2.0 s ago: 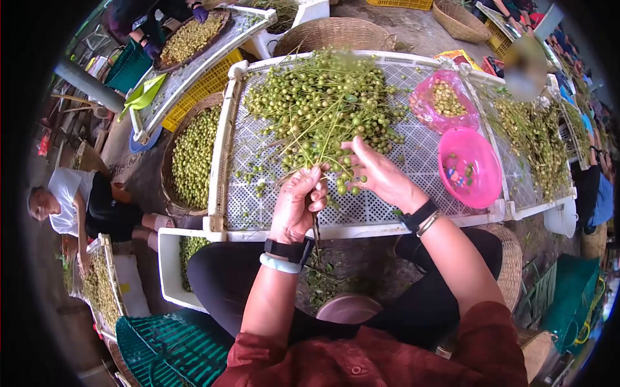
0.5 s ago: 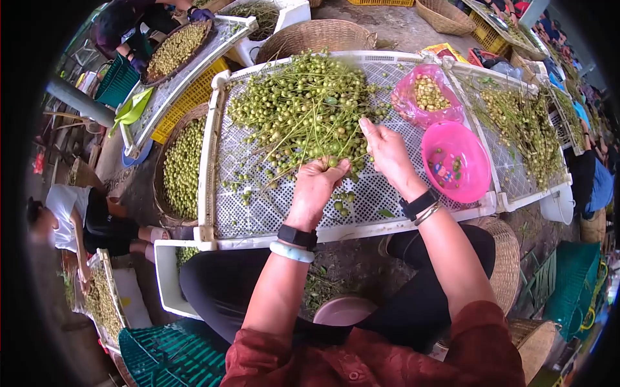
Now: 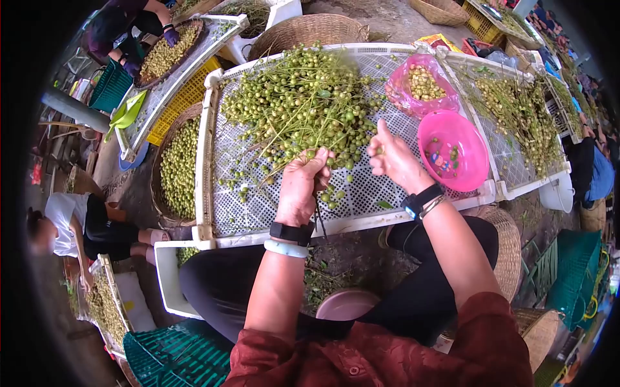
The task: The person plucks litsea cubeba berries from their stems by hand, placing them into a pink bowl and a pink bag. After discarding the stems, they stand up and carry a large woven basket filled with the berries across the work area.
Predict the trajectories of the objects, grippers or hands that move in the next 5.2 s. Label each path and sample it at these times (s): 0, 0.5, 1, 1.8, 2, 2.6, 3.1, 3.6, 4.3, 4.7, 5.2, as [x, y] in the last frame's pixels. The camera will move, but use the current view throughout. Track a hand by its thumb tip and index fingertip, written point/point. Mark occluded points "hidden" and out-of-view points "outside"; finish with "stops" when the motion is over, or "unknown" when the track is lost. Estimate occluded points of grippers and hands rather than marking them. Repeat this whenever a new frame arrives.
litsea berry sprig: [316, 163] [329, 159] [330, 161] [336, 159] [324, 156] [334, 159] [343, 158] [336, 165] [322, 130] [332, 135] [338, 123]
left hand: [323, 151]/[330, 156] [333, 146]/[336, 153] [326, 147]/[330, 157] [349, 151]/[348, 149] [323, 142]/[336, 149] [340, 159]/[345, 167] [342, 162]/[347, 154] [336, 162]/[339, 176] [318, 132]/[313, 139] [321, 137]/[318, 146] [322, 130]/[319, 131]
right hand: [384, 120]/[373, 145] [338, 141]/[340, 150] [350, 132]/[350, 151] [373, 109]/[348, 143] [418, 96]/[401, 122] [351, 133]/[346, 137] [385, 109]/[378, 132] [335, 155]/[336, 155] [369, 113]/[373, 116] [361, 129]/[364, 129] [378, 126]/[378, 124]

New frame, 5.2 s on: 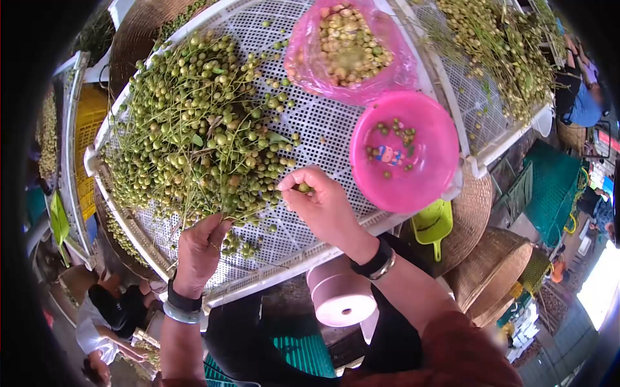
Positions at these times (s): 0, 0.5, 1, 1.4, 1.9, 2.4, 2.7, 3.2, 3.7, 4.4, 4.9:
litsea berry sprig: [237, 215] [215, 230] hidden hidden hidden hidden hidden hidden hidden hidden hidden
shallow woven basket with green scoop: [450, 215] [450, 215] [450, 215] [450, 215] [480, 233] [499, 238] [498, 200] [500, 182] stops
left hand: [225, 224]/[223, 223] [217, 239]/[215, 225] [217, 250]/[191, 216] [327, 269]/[331, 258] [428, 276]/[425, 270] [485, 270]/[478, 267] [496, 265]/[490, 263] [521, 241]/[515, 239] [537, 250]/[537, 243] [530, 253]/[530, 244] [531, 256]/[532, 243]
right hand: [288, 194]/[287, 191] [406, 158]/[400, 152] [445, 232]/[457, 225] [414, 263]/[408, 264] [444, 276]/[441, 273] [479, 287]/[475, 284] [489, 253]/[485, 249] [507, 266]/[508, 271] [483, 290]/[483, 286] [474, 295]/[475, 288] [475, 295]/[471, 289]

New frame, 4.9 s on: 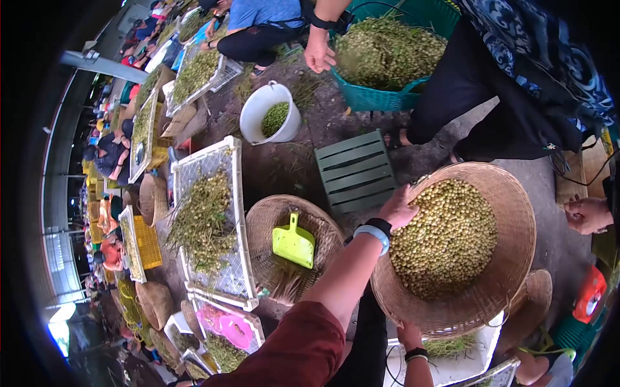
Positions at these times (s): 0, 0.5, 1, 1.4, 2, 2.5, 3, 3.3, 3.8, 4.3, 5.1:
large woven basket of berries: [452, 248] [452, 249] [453, 249] [452, 248] [453, 247] [444, 251] [448, 251] [449, 250] [454, 249] [454, 253] [492, 253]
left hand: [416, 206]/[405, 185] [392, 230]/[390, 220] [372, 246]/[372, 239] [336, 280]/[338, 276] [372, 310]/[371, 307] [369, 306]/[368, 303] [398, 309]/[396, 306] [398, 303]/[394, 299] [431, 328]/[429, 323] [452, 353]/[463, 342] outside/[439, 386]
right hand: [398, 328]/[402, 320] [397, 329]/[402, 320] [402, 328]/[408, 323] [488, 331]/[499, 333] [500, 319]/[497, 321] [468, 340]/[467, 344] [470, 339]/[469, 343] [472, 338]/[471, 341] [476, 338]/[475, 344] [453, 350]/[453, 355] outside

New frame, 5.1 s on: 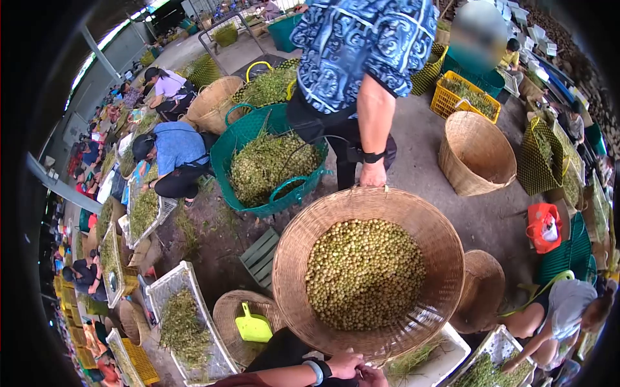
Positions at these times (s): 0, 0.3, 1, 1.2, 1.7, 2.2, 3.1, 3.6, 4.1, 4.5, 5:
large woven basket of berries: [368, 275] [376, 254] [403, 171] [409, 135] [405, 92] [382, 52] [344, 25] [317, 22] [295, 19] [277, 21] [263, 30]
left hand: [356, 371]/[359, 368] [362, 345]/[367, 345] [401, 239]/[403, 243] [421, 187]/[423, 189] [423, 124]/[424, 128] [408, 69]/[408, 71] [368, 30]/[368, 32] [335, 26]/[335, 26] [307, 24]/[307, 24] [283, 26]/[282, 27] [264, 38]/[263, 38]
right hand: [366, 369]/[362, 368] [366, 350]/[365, 348] [424, 229]/[416, 230] [439, 177]/[434, 177] [434, 118]/[433, 116] [414, 60]/[413, 59] [368, 21]/[368, 21] [337, 20]/[336, 20] [307, 18]/[307, 18] [283, 22]/[282, 23] [264, 33]/[263, 33]

